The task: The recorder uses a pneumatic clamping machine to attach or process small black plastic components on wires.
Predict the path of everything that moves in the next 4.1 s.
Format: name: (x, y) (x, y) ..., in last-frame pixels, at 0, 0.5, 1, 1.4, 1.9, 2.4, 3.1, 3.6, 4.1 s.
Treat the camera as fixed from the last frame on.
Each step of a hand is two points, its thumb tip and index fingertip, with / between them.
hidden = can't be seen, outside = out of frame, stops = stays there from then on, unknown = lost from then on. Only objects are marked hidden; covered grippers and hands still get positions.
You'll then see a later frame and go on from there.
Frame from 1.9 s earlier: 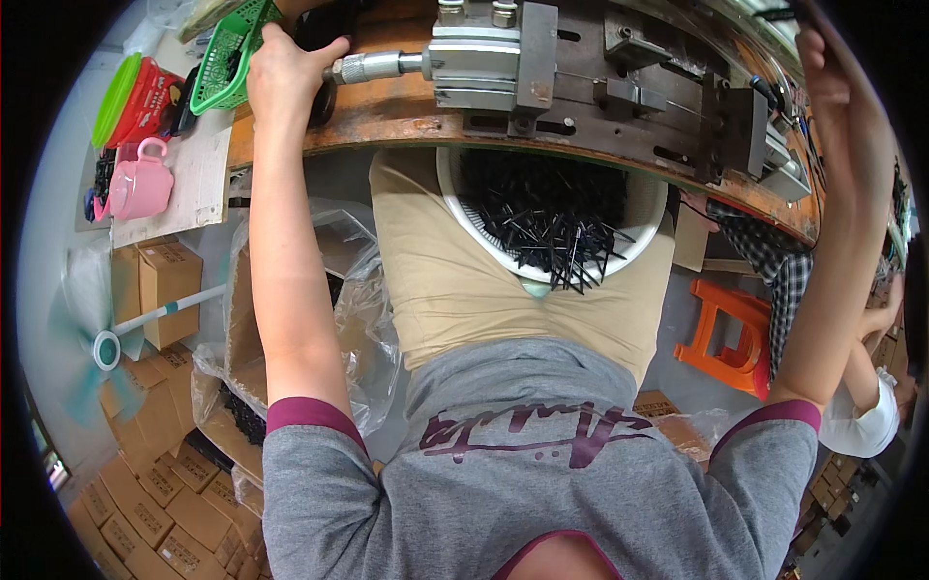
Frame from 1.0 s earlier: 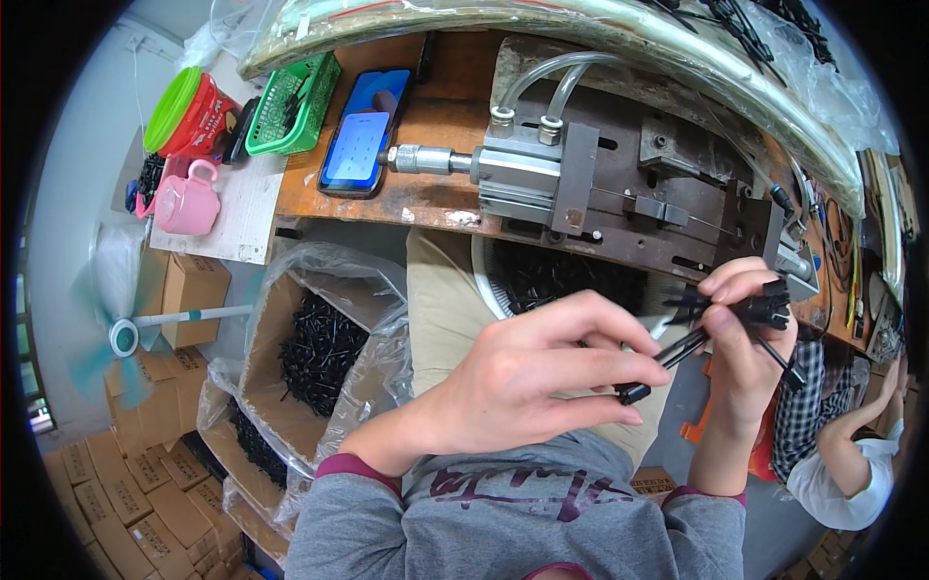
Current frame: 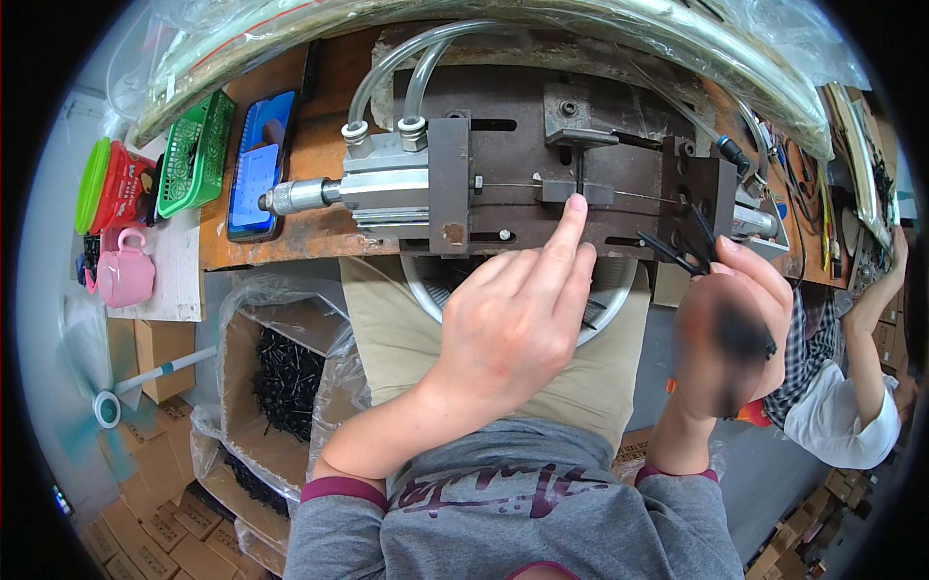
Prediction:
bunch of black plastic wands: (726, 297) (701, 309) (705, 314) (684, 311) (675, 302) (693, 305) (715, 298) (705, 282) (736, 289)
black plastic wand: hidden hidden (585, 198) (577, 178) hidden hidden hidden hidden hidden
black plastic wand: hidden hidden hidden hidden (604, 216) (578, 175) hidden hidden hidden
left hand: (575, 287)/(577, 250) (585, 296)/(590, 254) (571, 314)/(590, 272) (572, 299)/(585, 250) (582, 327)/(608, 285) (561, 288)/(575, 250) (569, 295)/(580, 261) (623, 311)/(626, 264) (606, 303)/(618, 287)
right hand: (678, 279)/(716, 262) (670, 276)/(707, 251) (672, 272)/(695, 239) (661, 284)/(681, 243) (656, 277)/(671, 230) (671, 267)/(696, 249) (669, 255)/(691, 238) (656, 253)/(666, 222) (681, 245)/(680, 206)

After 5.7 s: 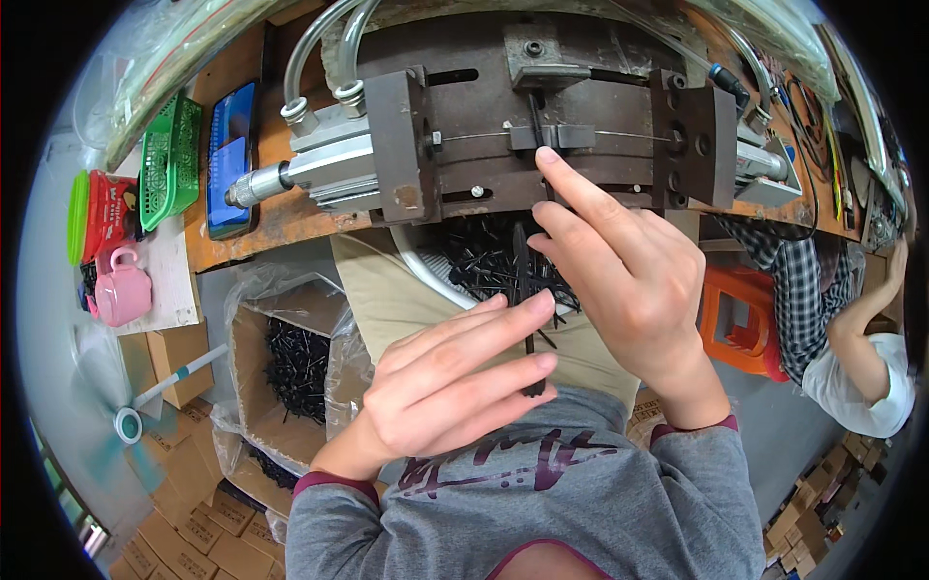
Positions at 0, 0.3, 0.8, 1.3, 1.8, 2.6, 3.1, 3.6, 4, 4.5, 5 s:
black plastic wand: (539, 133) (552, 123) (552, 117) hidden hidden hidden hidden hidden hidden hidden hidden
black plastic wand: (524, 297) (511, 259) (525, 255) (552, 125) (550, 116) hidden hidden hidden hidden hidden hidden
black plastic wand: hidden hidden hidden hidden hidden outside (548, 125) (551, 131) (551, 131) hidden hidden
bunch of black plastic wands: hidden hidden hidden hidden hidden outside hidden (711, 180) (718, 182) (702, 223) (773, 238)
black plastic wand: hidden hidden hidden hidden hidden hidden hidden hidden (581, 159) (551, 131) hidden
left hand: (523, 377)/(542, 339) (510, 372)/(499, 317) (504, 340)/(514, 303) (550, 252)/(558, 208) (556, 237)/(559, 198) outside (559, 256)/(565, 217) (593, 267)/(596, 196) (577, 295)/(582, 240) (591, 278)/(594, 208) (552, 246)/(559, 205)
right hand: (561, 243)/(566, 216) (561, 232)/(565, 202) (569, 220)/(568, 199) (581, 254)/(598, 233) (640, 249)/(666, 217) outside unknown

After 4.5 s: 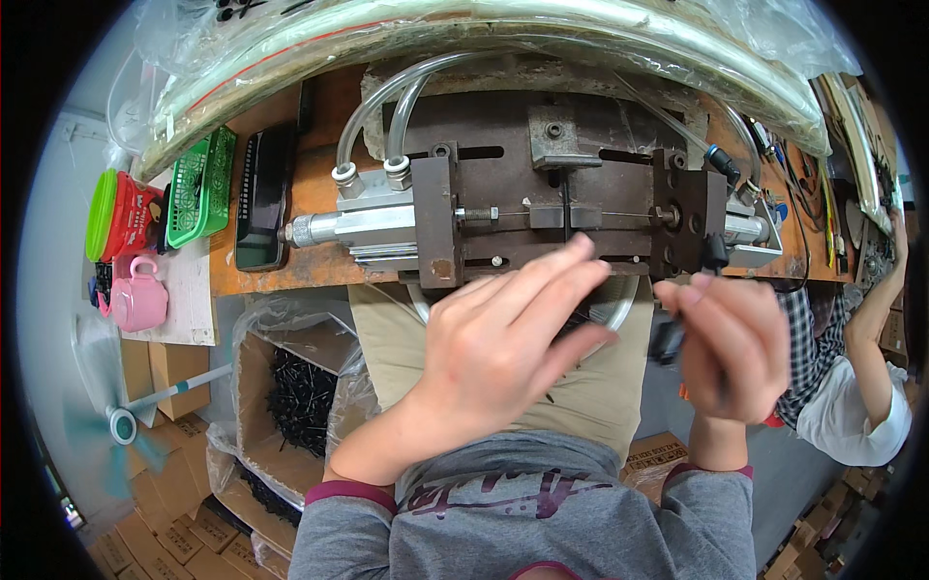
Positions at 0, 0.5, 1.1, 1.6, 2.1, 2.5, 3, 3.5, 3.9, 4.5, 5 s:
bunch of black plastic wands: (690, 297) (750, 309) hidden hidden hidden hidden hidden hidden hidden hidden hidden
black plastic wand: hidden hidden (565, 227) (569, 199) hidden hidden hidden hidden hidden hidden hidden
black plastic wand: hidden hidden hidden (619, 3) (587, 224) (562, 195) hidden hidden hidden hidden hidden
black plastic wand: hidden hidden hidden hidden hidden outside (561, 188) (567, 194) (569, 201) hidden hidden
bunch of black plastic wands: hidden hidden hidden hidden hidden hidden hidden outside hidden (725, 249) (699, 288)
left hand: (592, 344)/(599, 285) (559, 314)/(568, 280) (568, 341)/(577, 297) (567, 306)/(567, 277) outside outside (559, 334)/(567, 297) (563, 304)/(567, 277) (585, 319)/(591, 272) (560, 327)/(580, 290) (577, 333)/(592, 294)
right hand: (664, 307)/(684, 287) (695, 269)/(714, 237) (661, 63)/(643, 39) (660, 55)/(628, 7) (596, 317)/(599, 293) (577, 305)/(573, 276) outside outside unknown

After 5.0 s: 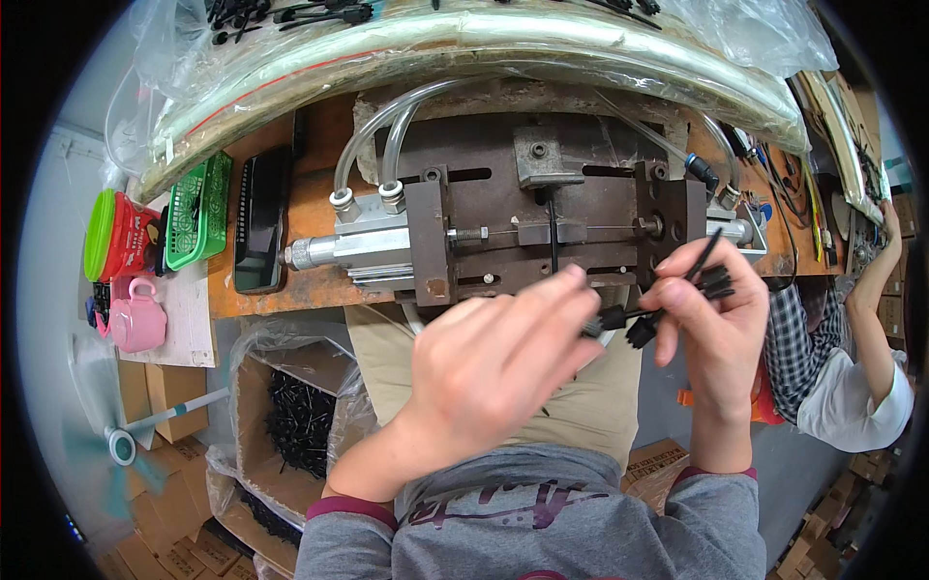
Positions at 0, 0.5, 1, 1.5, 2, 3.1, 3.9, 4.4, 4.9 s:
bunch of black plastic wands: (682, 293) (685, 258) (677, 291) (722, 231) (619, 277) hidden hidden hidden hidden
black plastic wand: hidden hidden hidden hidden hidden hidden (546, 227) (550, 250) hidden
black plastic wand: hidden hidden hidden hidden hidden hidden hidden (530, 6) (549, 208)
left hand: (567, 343)/(579, 305) (552, 349)/(559, 321) (562, 332)/(574, 286) (560, 335)/(560, 309) (566, 314)/(562, 280) (548, 337)/(553, 309) outside (505, 9)/outside (556, 335)/(562, 290)
right hand: (656, 284)/(663, 269) (681, 260)/(674, 217) (702, 262)/(694, 250) (765, 253)/(719, 187) (611, 346)/(626, 312) (571, 2)/outside (565, 324)/(565, 304) (583, 278)/(594, 237) outside

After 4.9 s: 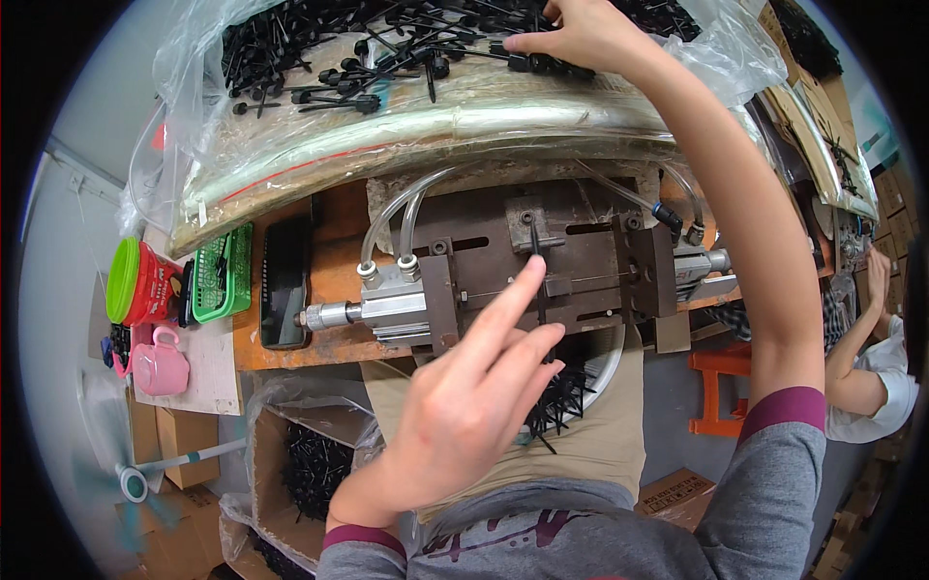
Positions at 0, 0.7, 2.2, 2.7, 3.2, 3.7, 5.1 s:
bunch of black plastic wands: (549, 61) (579, 76) (643, 320) (680, 326) (676, 313) (629, 321) hidden
left hand: (552, 372)/(552, 334) (557, 366)/(553, 343) (542, 373)/(536, 366) (574, 385)/(582, 352) (550, 374)/(549, 348) (571, 286)/(564, 261) (555, 363)/(553, 340)
right hand: (511, 40)/(560, 24) (586, 78)/(572, 57) (641, 331)/(635, 281) (693, 320)/(670, 310) (667, 326)/(658, 283) (607, 375)/(629, 342) (534, 70)/(556, 50)

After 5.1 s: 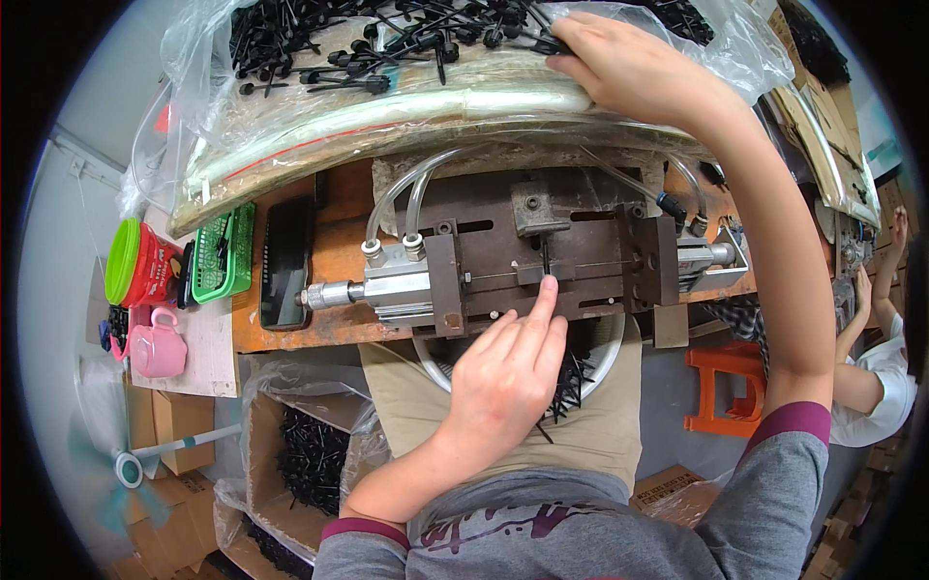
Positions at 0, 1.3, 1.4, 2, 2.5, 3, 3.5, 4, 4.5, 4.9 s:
bunch of black plastic wands: (555, 43) (688, 322) (689, 323) (625, 369) (667, 328) (706, 328) (608, 373) (578, 406) (665, 346) (672, 340)
black plastic wand: hidden hidden hidden (472, 403) (544, 459) (529, 449) (511, 437) (518, 445) hidden hidden
black plastic wand: hidden hidden hidden hidden (576, 316) (543, 260) (549, 294) hidden hidden hidden
black plastic wand: hidden hidden hidden hidden hidden hidden hidden (576, 351) (542, 268) (543, 259)
left hand: (554, 350)/(553, 326) (555, 350)/(554, 327) (555, 351)/(555, 329) (578, 420)/(564, 356) (567, 391)/(574, 363) (554, 344)/(547, 320) (603, 451)/(617, 386) (595, 428)/(592, 369) (535, 359)/(542, 334) (544, 350)/(547, 320)
right hand: (540, 57)/(562, 39) (647, 324)/(626, 339) (644, 330)/(625, 339) (592, 356)/(594, 339) (633, 313)/(598, 284) (682, 335)/(649, 340) (605, 345)/(588, 305) (587, 347)/(571, 300) (654, 343)/(645, 329) (663, 336)/(648, 326)

